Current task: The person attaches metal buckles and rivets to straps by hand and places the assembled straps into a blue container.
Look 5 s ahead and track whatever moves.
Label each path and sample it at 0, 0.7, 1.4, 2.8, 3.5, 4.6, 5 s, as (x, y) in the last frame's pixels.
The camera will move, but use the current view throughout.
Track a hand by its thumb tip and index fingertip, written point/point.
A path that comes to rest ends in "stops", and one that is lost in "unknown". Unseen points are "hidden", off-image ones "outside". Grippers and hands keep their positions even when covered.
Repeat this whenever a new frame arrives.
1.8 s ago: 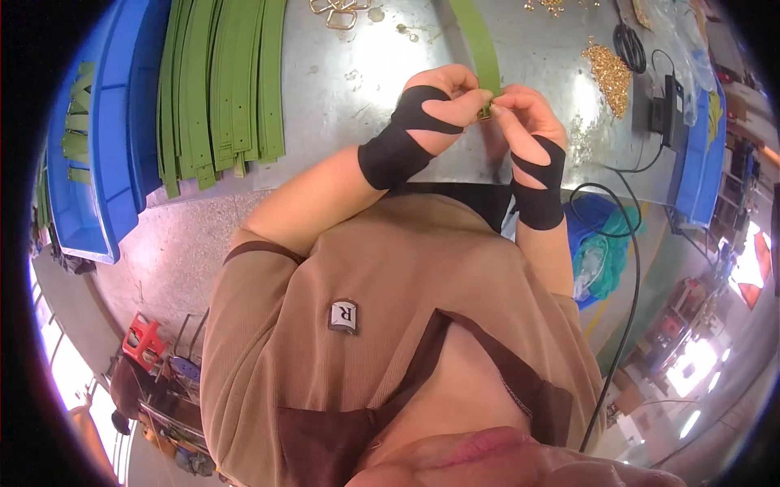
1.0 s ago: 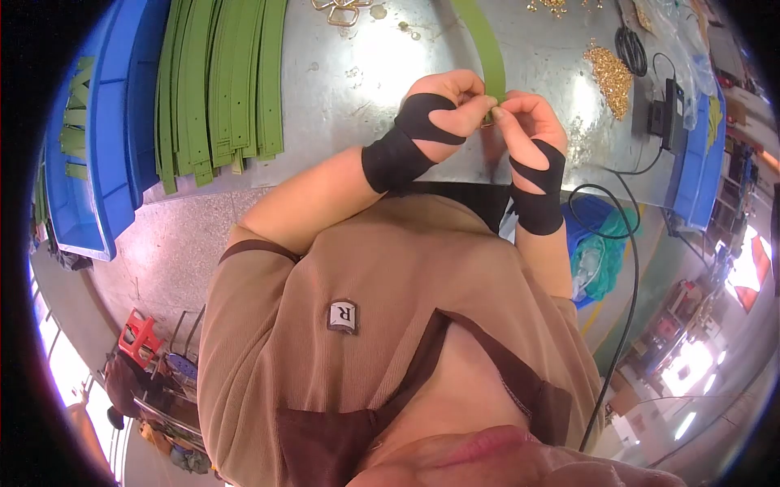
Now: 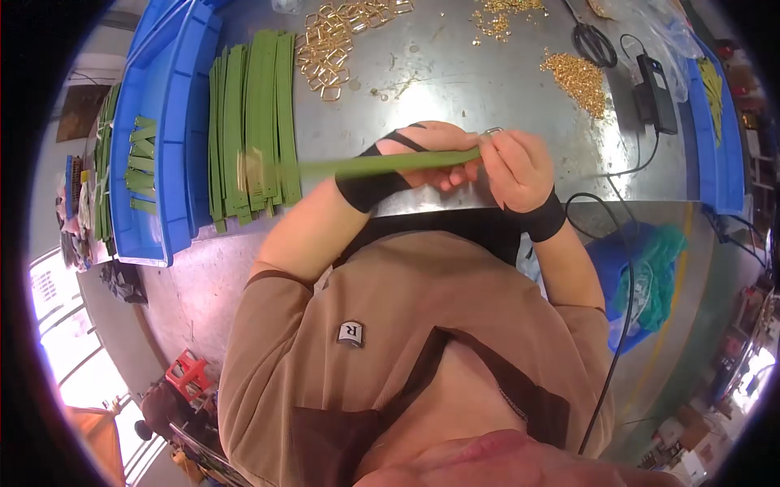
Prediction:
green strap with gold buckles at both ends: (375, 163) (412, 170) (411, 158) (440, 108) (457, 129) (397, 194) (414, 170)
left hand: (471, 134)/(473, 163) (442, 120)/(447, 126) (435, 106)/(437, 113) (434, 114)/(442, 116) (439, 135)/(441, 132) (437, 145)/(436, 156) (439, 118)/(441, 126)
right hand: (491, 163)/(486, 143) (456, 126)/(453, 113) (478, 44)/(480, 43) (450, 114)/(449, 106) (460, 134)/(457, 125) (443, 135)/(441, 148) (461, 119)/(459, 108)

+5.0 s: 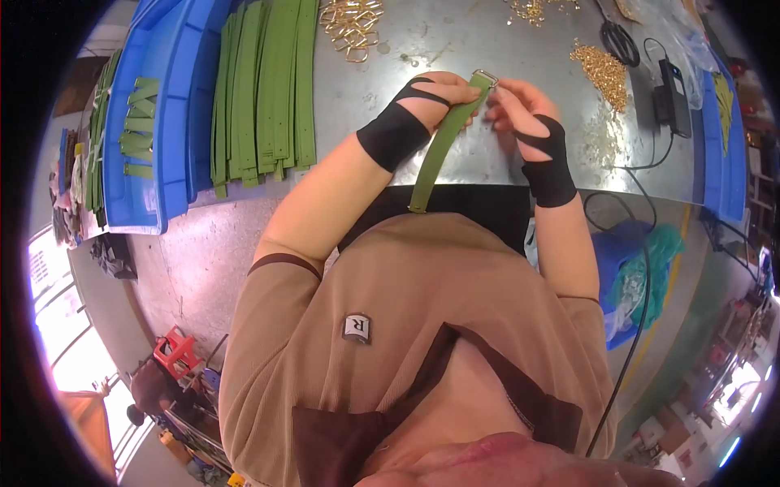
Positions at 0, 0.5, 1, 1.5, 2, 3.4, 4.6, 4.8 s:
green strap with gold buckles at both ends: (442, 140) (463, 140) (488, 136) (478, 129) (460, 134) (434, 92) (440, 94) (442, 96)
left hand: (475, 89)/(474, 98) (492, 79)/(496, 96) (513, 6)/(518, 11) (506, 84)/(507, 92) (504, 86)/(502, 95) (486, 122)/(500, 96) (491, 120)/(510, 97) (495, 125)/(509, 102)
right hand: (498, 93)/(493, 83) (502, 82)/(497, 74) (535, 83)/(530, 74) (527, 66)/(523, 54) (517, 69)/(513, 54) (523, 110)/(521, 91) stops

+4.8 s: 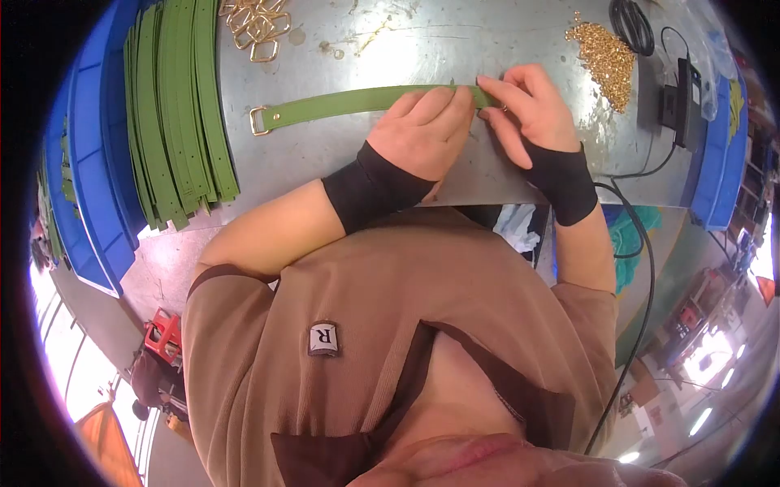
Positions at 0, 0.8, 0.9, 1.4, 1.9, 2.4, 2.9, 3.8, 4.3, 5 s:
green strap with gold buckles at both ends: (375, 99) (376, 100) (373, 100) (370, 100) (368, 100) (371, 102) (368, 107) (371, 105) (358, 108) (67, 177)
left hand: (448, 137)/(470, 105) (446, 142)/(473, 101) (448, 139)/(471, 101) (453, 133)/(469, 104) (453, 131)/(469, 100) (452, 130)/(462, 99) (444, 141)/(451, 103) (445, 137)/(455, 101) (366, 108)/(374, 93) (55, 185)/(54, 185)
right hand: (492, 113)/(484, 87) (503, 29)/(507, 24) (494, 11)/(501, 6) (492, 13)/(497, 11) (495, 95)/(486, 89) (492, 103)/(487, 95) (486, 98)/(485, 94) (479, 92)/(499, 83) (526, 118)/(537, 104) (541, 118)/(531, 123)

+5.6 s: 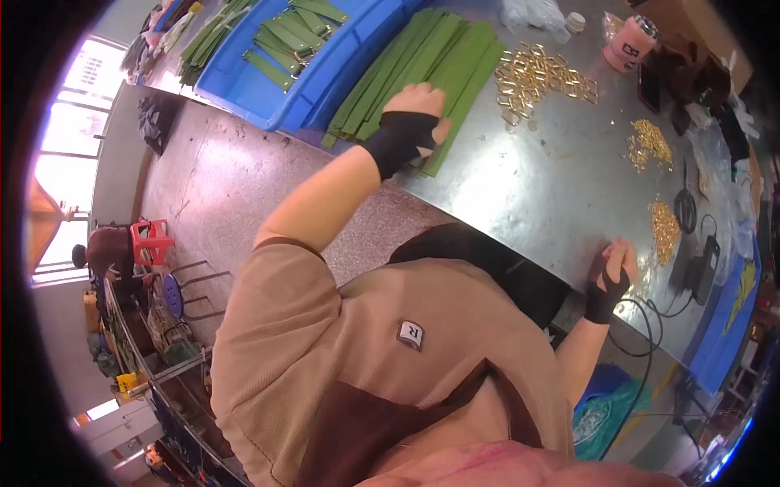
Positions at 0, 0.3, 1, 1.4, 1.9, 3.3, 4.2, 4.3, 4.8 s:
green strap: hidden (445, 90) (611, 146) (553, 121) (524, 100) (589, 179) (592, 189) (596, 190) (597, 182)
left hand: (447, 126)/(438, 112) (446, 118)/(435, 111) (564, 198)/(569, 177) (532, 177)/(536, 172) (509, 155)/(515, 152) (581, 214)/(579, 219) (578, 219)/(570, 228) (582, 224)/(572, 233) (585, 220)/(572, 231)
right hand: (622, 241)/(611, 252) (620, 240)/(610, 253) (587, 160)/(576, 158) (563, 116)/(544, 114) (539, 117)/(542, 115) (578, 252)/(576, 249) (574, 256)/(581, 246) (574, 250)/(582, 242) (585, 232)/(586, 229)

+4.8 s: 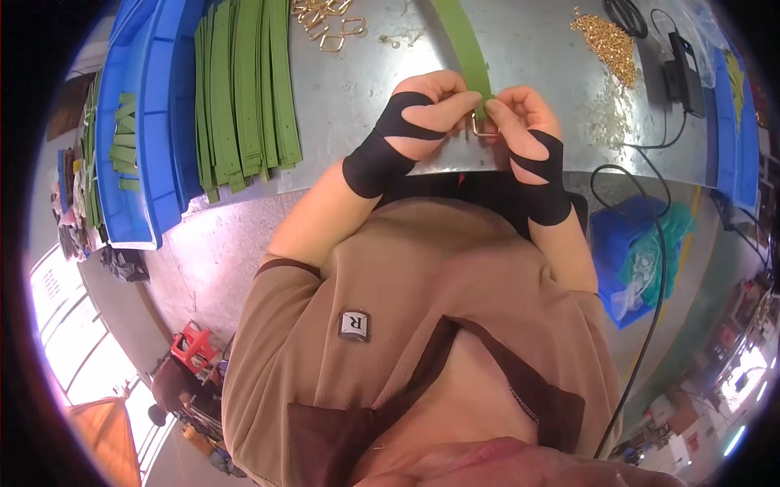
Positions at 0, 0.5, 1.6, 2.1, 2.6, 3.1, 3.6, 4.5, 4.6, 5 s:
green strap: (463, 39) (463, 41) (437, 24) (457, 23) (474, 24) (470, 9) outside outside outside outside
gold rectangular buckle: (486, 124) (486, 137) (488, 122) (488, 117) (491, 124) (490, 104) (481, 88) (474, 77) stops
left hand: (475, 96)/(470, 116) (474, 114)/(471, 120) (478, 92)/(479, 100) (481, 80)/(475, 88) (485, 87)/(480, 92) (476, 70)/(475, 76) (470, 49)/(473, 57) (458, 49)/(461, 57) stops
right hand: (490, 106)/(490, 101) (486, 122)/(485, 113) (492, 112)/(497, 105) (497, 116)/(501, 100) (494, 103)/(486, 106) (497, 96)/(496, 81) (488, 73)/(479, 76) (480, 64)/(476, 73) (482, 62)/(475, 70) (481, 58)/(475, 65)

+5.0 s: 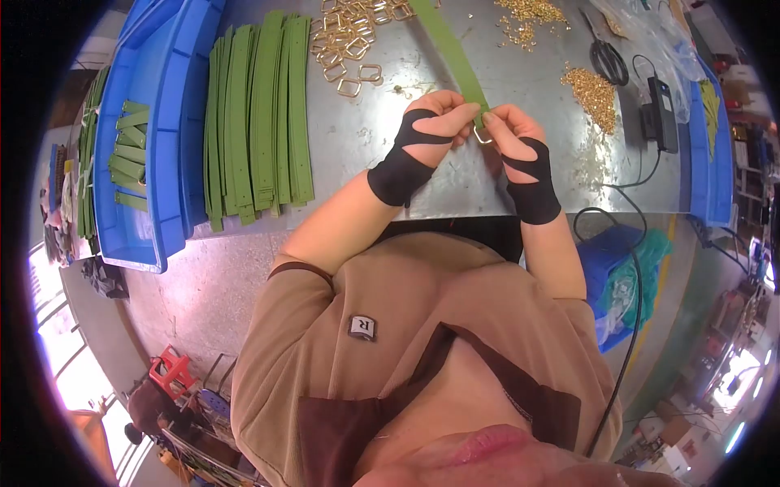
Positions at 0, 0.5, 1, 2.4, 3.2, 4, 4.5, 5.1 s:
green strap: (450, 51) (451, 51) (453, 31) (454, 59) (471, 55) (418, 132) stops
gold rectangular buckle: (484, 134) (481, 135) (480, 132) (477, 129) (478, 133) hidden hidden (512, 135)
left hand: (472, 107)/(471, 117) (470, 105)/(468, 115) (471, 109)/(471, 113) (466, 106)/(465, 112) (471, 115)/(473, 117) (485, 150)/(499, 131) (478, 161)/(491, 135) (480, 162)/(492, 137)
right hand: (487, 116)/(481, 123) (489, 127)/(480, 134) (605, 140)/(611, 139) (507, 132)/(502, 124) (485, 118)/(484, 113) (499, 143)/(501, 140) (512, 150)/(505, 130) (530, 72)/(535, 66)

